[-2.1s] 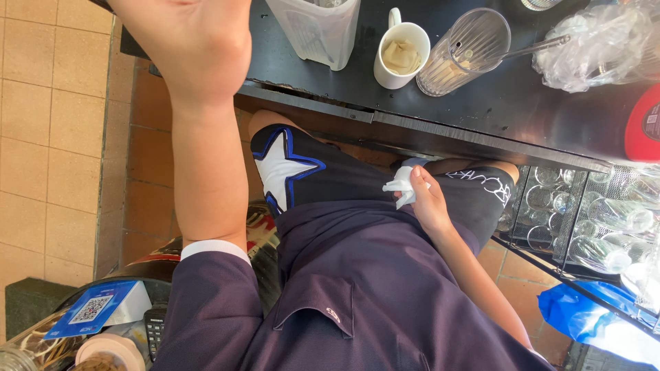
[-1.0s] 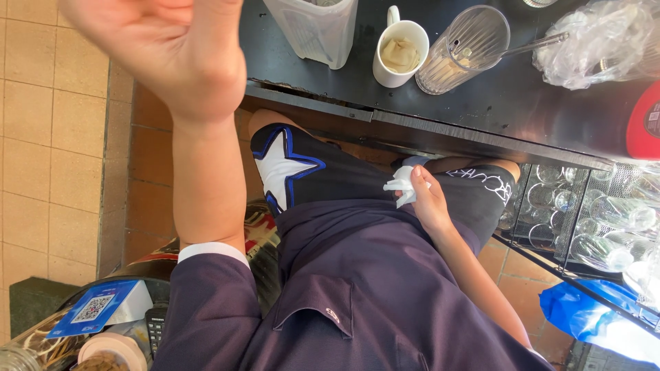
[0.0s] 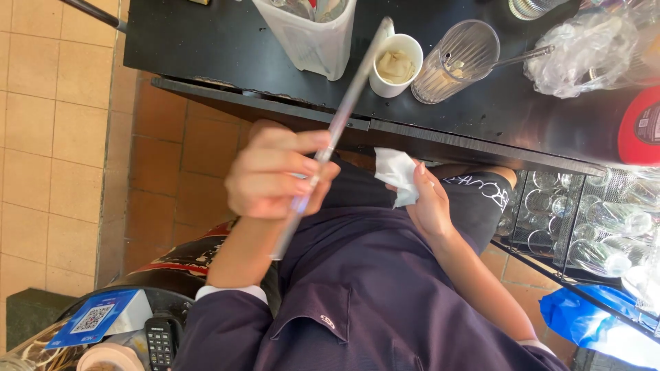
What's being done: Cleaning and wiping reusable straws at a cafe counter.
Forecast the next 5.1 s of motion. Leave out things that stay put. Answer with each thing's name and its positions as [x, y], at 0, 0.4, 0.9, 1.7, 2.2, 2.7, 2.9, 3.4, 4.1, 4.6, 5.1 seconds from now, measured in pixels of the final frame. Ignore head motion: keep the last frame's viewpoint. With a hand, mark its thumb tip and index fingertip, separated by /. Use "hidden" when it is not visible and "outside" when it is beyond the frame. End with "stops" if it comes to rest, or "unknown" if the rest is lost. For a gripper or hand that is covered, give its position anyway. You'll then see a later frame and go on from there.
clear glass straw: [332, 139] [376, 151] [376, 170] [430, 156] [427, 166] [393, 172] [396, 165] [409, 175] stops
white paper tissue: [397, 174] [393, 142] [404, 132] [439, 154] [458, 165] [395, 174] [385, 169] [431, 184] [442, 179] [443, 194] [445, 190]
left hand: [338, 166]/[301, 180] [383, 173]/[359, 183] [383, 184]/[360, 192] [392, 181]/[385, 171] [390, 175]/[395, 172] [385, 180]/[389, 182] [381, 174]/[385, 172] [389, 179]/[389, 171] [386, 176]/[379, 173] [383, 173]/[377, 170] [382, 173]/[376, 170]
right hand: [421, 164]/[395, 156] [392, 138]/[376, 111] [395, 136]/[408, 130] [451, 147]/[441, 139] [451, 168]/[452, 160] [408, 169]/[395, 168] [399, 165]/[387, 165] [439, 177]/[420, 177] [468, 167]/[443, 185] [463, 198]/[445, 190] [472, 187]/[451, 190]

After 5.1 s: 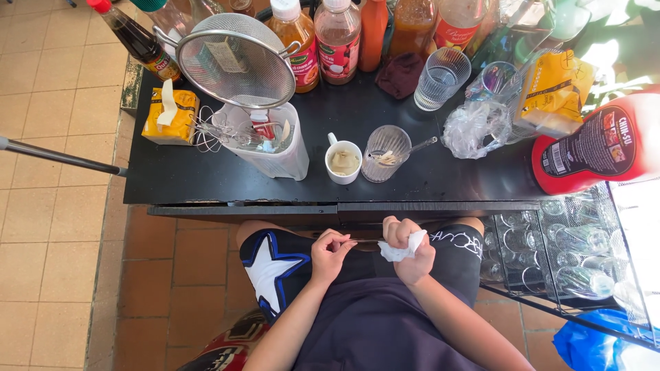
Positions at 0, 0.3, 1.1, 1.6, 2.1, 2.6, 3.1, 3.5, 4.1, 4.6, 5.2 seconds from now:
clear glass straw: [373, 241] [373, 239] [370, 231] [381, 238] [384, 222] [381, 230] [380, 227] [377, 234] [364, 233] [375, 232] [374, 230]
white paper tissue: [401, 247] [402, 242] [357, 246] [399, 231] [376, 230] [389, 227] [376, 234] [403, 226] [362, 235] [380, 236] [391, 228]
left hand: [356, 243]/[350, 242] [356, 243]/[350, 242] [362, 254]/[364, 249] [365, 249]/[371, 244] [363, 246]/[358, 244] [366, 249]/[360, 245] [362, 245]/[368, 239] [363, 246]/[361, 242] [357, 244]/[353, 242] [357, 240]/[362, 239] [361, 241]/[359, 237]
right hand: [419, 241]/[407, 246] [423, 231]/[413, 242] [367, 233]/[356, 238] [416, 218]/[400, 217] [387, 214]/[376, 221] [399, 217]/[387, 223] [382, 220]/[374, 227] [408, 214]/[396, 219] [369, 232]/[360, 232] [383, 230]/[376, 234] [395, 218]/[385, 219]

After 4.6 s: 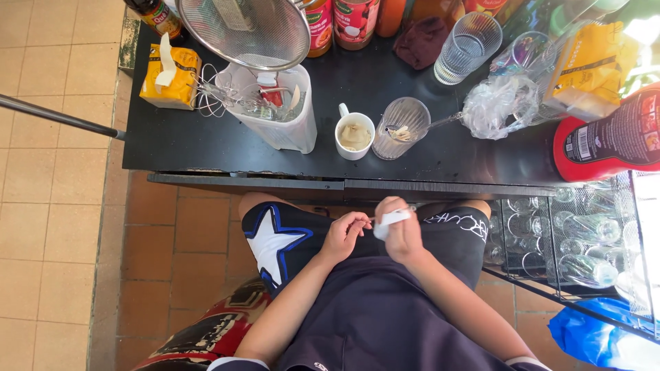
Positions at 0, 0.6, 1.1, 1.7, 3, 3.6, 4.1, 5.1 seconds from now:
white paper tissue: [389, 222] [403, 214] [366, 221] [418, 219] [396, 231] [384, 214] [409, 204] [411, 209]
right hand: [393, 216]/[385, 218] [408, 203]/[396, 204] [375, 212]/[368, 216] [431, 208]/[416, 212] [402, 226]/[392, 226] [392, 204]/[381, 207] [424, 195]/[411, 197] [423, 195]/[407, 204]

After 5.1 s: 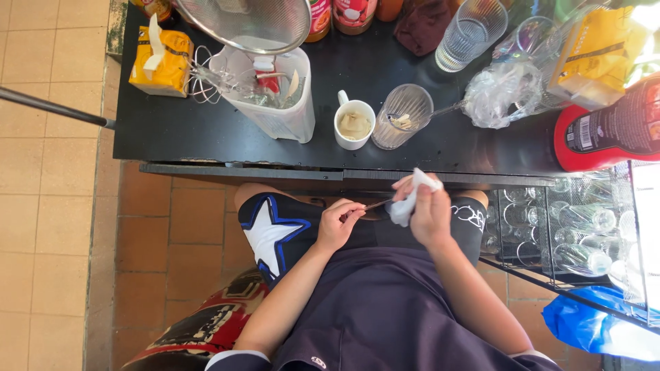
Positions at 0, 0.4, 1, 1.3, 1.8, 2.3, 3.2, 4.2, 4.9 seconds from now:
clear glass straw: [384, 202] [381, 191] [381, 205] [382, 200] [387, 193] [389, 200] [383, 202] [382, 190] [362, 199]
white paper tissue: [409, 198] [362, 209] [405, 215] [390, 201] [388, 193] [417, 192] [407, 197] [390, 187] [365, 203]
left hand: [362, 212]/[363, 207] [356, 213]/[360, 205] [362, 211]/[361, 206] [360, 210]/[361, 206] [359, 210]/[360, 206] [366, 214]/[369, 206] [367, 218]/[365, 211] [358, 207]/[362, 202] [357, 206]/[356, 195]
right hand: [421, 184]/[405, 193] [368, 199]/[363, 205] [417, 197]/[400, 200] [395, 191]/[383, 194] [394, 185]/[383, 189] [433, 176]/[417, 182] [419, 179]/[407, 185] [397, 172]/[385, 177] [369, 203]/[362, 196]

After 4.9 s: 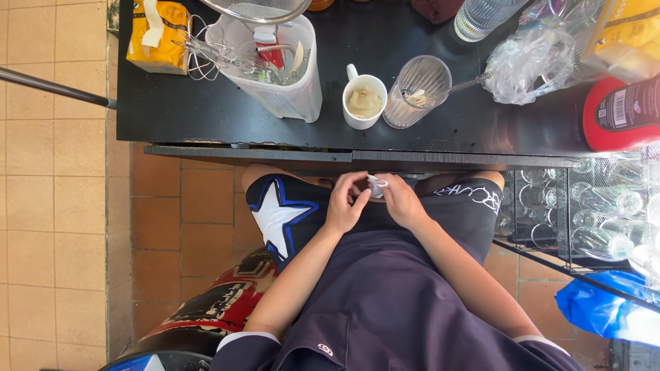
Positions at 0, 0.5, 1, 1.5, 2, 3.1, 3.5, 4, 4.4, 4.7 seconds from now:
clear glass straw: [373, 182] [374, 189] [378, 188] [368, 185] [371, 187] [353, 183] [342, 181] [358, 184] [359, 185] [351, 180]
white paper tissue: [376, 187] [377, 200] [374, 197] [376, 195] [375, 195] [373, 202] [390, 185] [377, 185] [372, 199] [384, 198]
left hand: [367, 190]/[367, 179] [364, 189]/[367, 184] [369, 189]/[371, 185] [359, 184]/[362, 181] [359, 186]/[362, 182] [348, 182]/[354, 179] [342, 182]/[347, 178] [357, 183]/[361, 181] [354, 182]/[358, 178] [349, 179]/[354, 173]
right hand: [380, 187]/[373, 179] [377, 192]/[371, 187] [375, 192]/[372, 187] [379, 191]/[373, 184] [378, 190]/[374, 185] [374, 196]/[371, 192] [394, 175]/[390, 177] [376, 194]/[377, 184] [371, 191]/[370, 187] [382, 191]/[381, 191]

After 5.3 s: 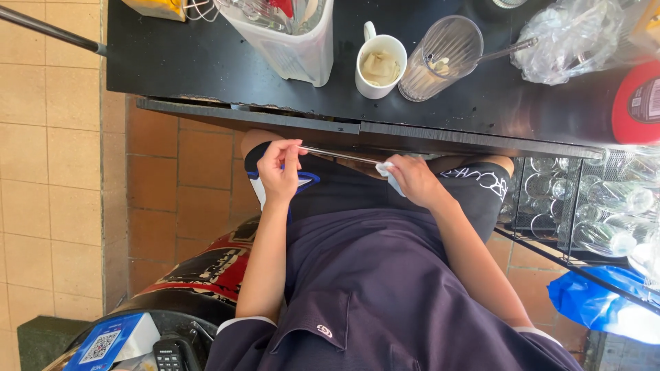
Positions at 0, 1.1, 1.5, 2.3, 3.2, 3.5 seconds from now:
clear glass straw: [342, 156] [353, 159] [360, 164] [375, 165] [382, 166] [357, 156]
white paper tissue: [390, 175] [394, 169] [391, 182] [397, 180] [391, 186] [396, 188]
left hand: [293, 145]/[297, 142] [307, 147]/[312, 163] [317, 144]/[322, 160] [343, 151]/[344, 159] [357, 154]/[364, 151] [342, 150]/[344, 144]

